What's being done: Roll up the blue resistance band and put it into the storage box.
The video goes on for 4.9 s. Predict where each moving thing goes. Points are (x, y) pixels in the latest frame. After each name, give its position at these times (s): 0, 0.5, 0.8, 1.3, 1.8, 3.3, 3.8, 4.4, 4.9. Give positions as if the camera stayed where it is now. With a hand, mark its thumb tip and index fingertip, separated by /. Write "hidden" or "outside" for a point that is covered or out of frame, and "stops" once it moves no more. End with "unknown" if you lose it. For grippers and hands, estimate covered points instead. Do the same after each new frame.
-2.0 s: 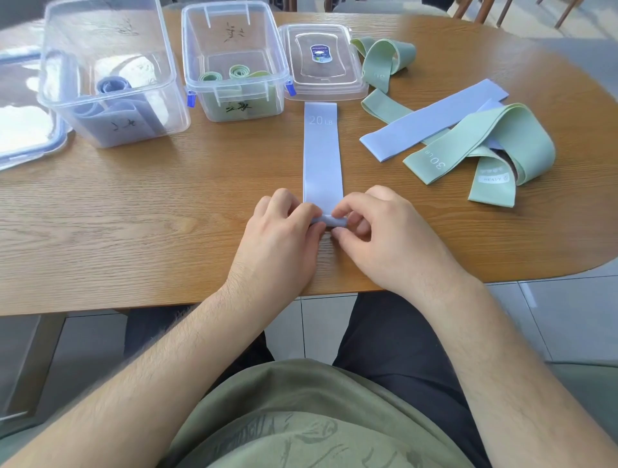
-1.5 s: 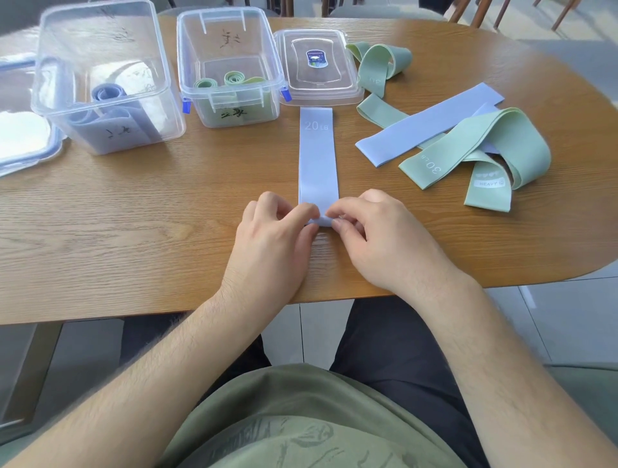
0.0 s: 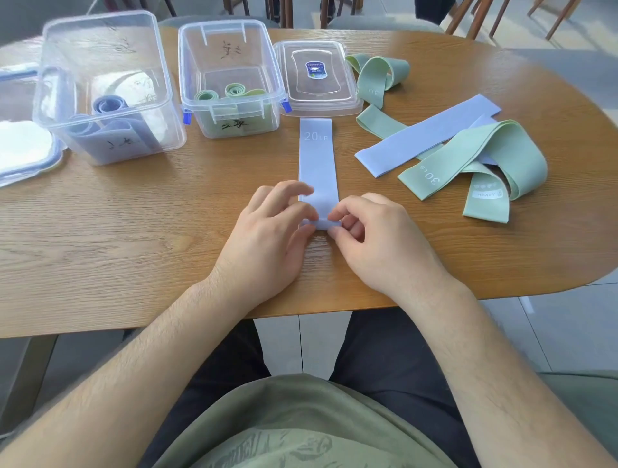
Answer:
left hand: (306, 224)/(310, 221) (309, 221)/(309, 217) (311, 224)/(308, 211) (312, 207)/(307, 205) (309, 212)/(308, 197) (305, 207)/(305, 199) (306, 207)/(309, 186) (306, 200)/(307, 184) (302, 210)/(308, 198)
right hand: (335, 222)/(330, 217) (334, 215)/(329, 215) (335, 213)/(330, 207) (335, 204)/(331, 200) (331, 202)/(330, 204) (335, 200)/(333, 197) (333, 194)/(330, 183) (331, 197)/(334, 186) (335, 199)/(338, 199)

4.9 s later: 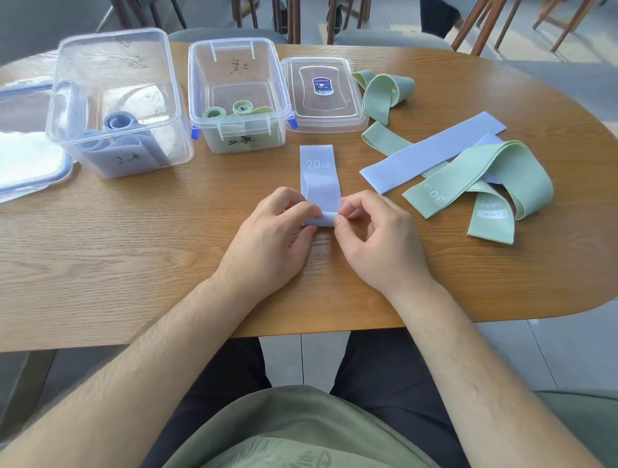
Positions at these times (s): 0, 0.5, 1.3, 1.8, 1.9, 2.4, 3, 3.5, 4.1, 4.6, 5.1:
left hand: (307, 227)/(313, 215) (305, 227)/(310, 219) (310, 218)/(312, 207) (315, 220)/(310, 204) (315, 220)/(310, 203) (312, 205)/(311, 196) (308, 202)/(306, 191) (305, 199)/(302, 176) (302, 201)/(304, 189) (308, 205)/(305, 187) (304, 202)/(305, 188)
right hand: (339, 218)/(343, 217) (337, 222)/(338, 221) (337, 210)/(334, 208) (330, 218)/(333, 206) (331, 215)/(333, 204) (331, 198)/(332, 193) (333, 192)/(331, 188) (333, 202)/(333, 184) (331, 203)/(334, 193) (329, 195)/(335, 186) (329, 204)/(333, 194)

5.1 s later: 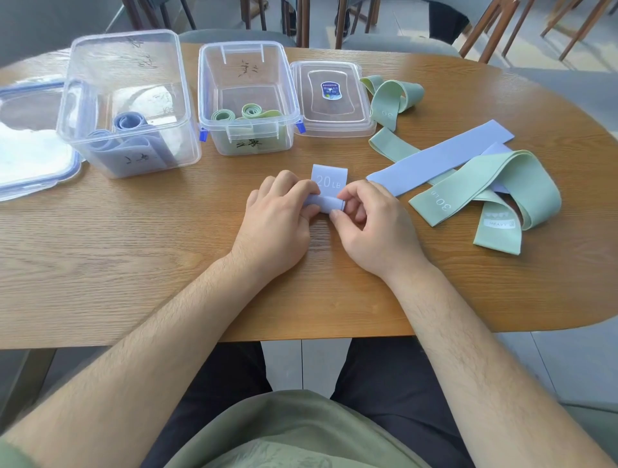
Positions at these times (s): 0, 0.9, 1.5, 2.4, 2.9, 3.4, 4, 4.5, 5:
blue resistance band (20 lb): (328, 191) (327, 192) (330, 179) (299, 175) (242, 179) (160, 149) (145, 92) (158, 125) (165, 147)
left hand: (310, 207)/(312, 192) (311, 200)/(315, 184) (305, 185)/(321, 163) (306, 184)/(302, 191) (243, 188)/(248, 183) (158, 160)/(165, 169) (104, 85)/(132, 74) (117, 106)/(161, 107) (151, 109)/(158, 126)
right hand: (335, 209)/(340, 200) (339, 204)/(337, 190) (336, 185)/(335, 172) (307, 197)/(304, 158) (230, 197)/(240, 162) (162, 146)/(150, 118) (128, 87)/(139, 77) (142, 114)/(158, 106) (146, 123)/(162, 126)

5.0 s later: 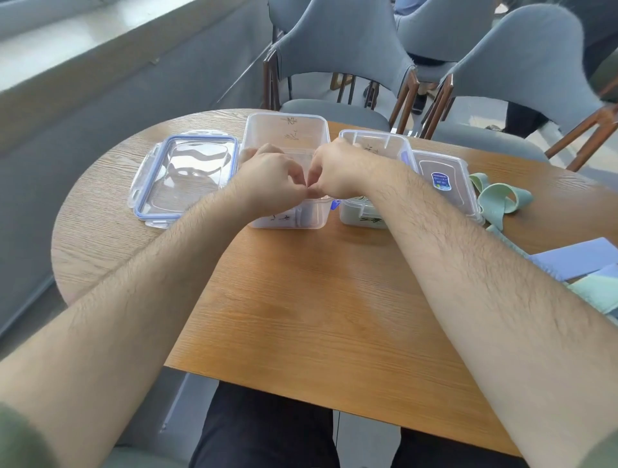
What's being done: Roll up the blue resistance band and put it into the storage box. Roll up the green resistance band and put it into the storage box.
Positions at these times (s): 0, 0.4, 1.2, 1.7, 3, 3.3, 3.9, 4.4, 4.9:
green resistance band (30 lb): (599, 290) (599, 290) (599, 290) (602, 289) (431, 226) (416, 283) (424, 243) (440, 247) (410, 302)
left hand: (314, 185)/(304, 193) (308, 182)/(309, 188) (486, 272)/(488, 268) (557, 334)/(547, 313) (486, 248)/(453, 206) (450, 229)/(451, 232) (460, 273)/(466, 254) (449, 244)/(463, 235) (438, 273)/(443, 252)
right hand: (299, 191)/(312, 196) (316, 170)/(307, 179) (506, 277)/(499, 279) (587, 343)/(559, 319) (478, 242)/(470, 240) (463, 222)/(461, 240) (484, 222)/(473, 219) (509, 291)/(504, 275) (493, 315)/(471, 310)

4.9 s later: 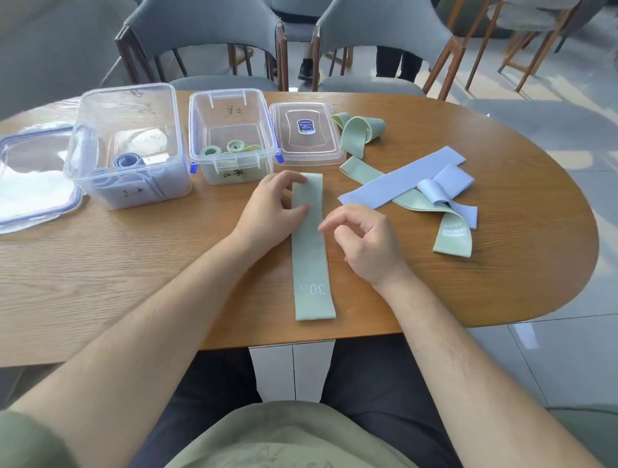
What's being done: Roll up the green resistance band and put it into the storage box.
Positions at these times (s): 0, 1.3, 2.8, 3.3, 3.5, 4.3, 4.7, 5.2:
left hand: (302, 208)/(303, 188) (299, 197)/(297, 181) (297, 224)/(294, 220) (294, 233)/(292, 229) (292, 235)/(289, 229) (299, 239)/(305, 233) (311, 208)/(314, 196) (317, 198)/(317, 178)
right hand: (341, 228)/(323, 229) (322, 192)/(319, 171) (310, 224)/(312, 216) (309, 233)/(310, 227) (309, 249)/(309, 237) (296, 309)/(299, 292) (319, 295)/(297, 270) (319, 311)/(305, 310)

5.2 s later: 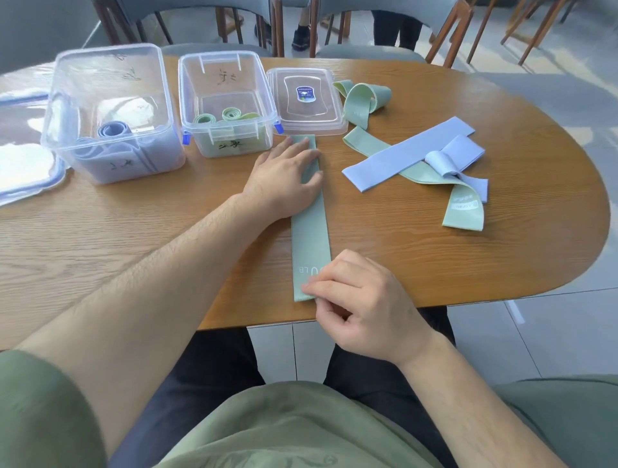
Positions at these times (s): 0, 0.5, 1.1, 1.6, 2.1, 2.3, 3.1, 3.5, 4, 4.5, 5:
left hand: (320, 170)/(319, 148) (324, 171)/(322, 151) (320, 181)/(318, 173) (300, 288)/(302, 287) (305, 301)/(299, 296) (306, 299)/(297, 303) (319, 302)/(307, 292) (320, 303)/(307, 297) (314, 288)/(307, 277) (302, 300)/(294, 293) (306, 284)/(305, 279)
right hand: (326, 286)/(311, 286) (314, 259)/(298, 244) (317, 299)/(306, 289) (316, 300)/(320, 286) (328, 300)/(325, 291) (325, 301)/(327, 295) (321, 292)/(323, 297) (324, 290)/(326, 299) (320, 289)/(322, 291) stops

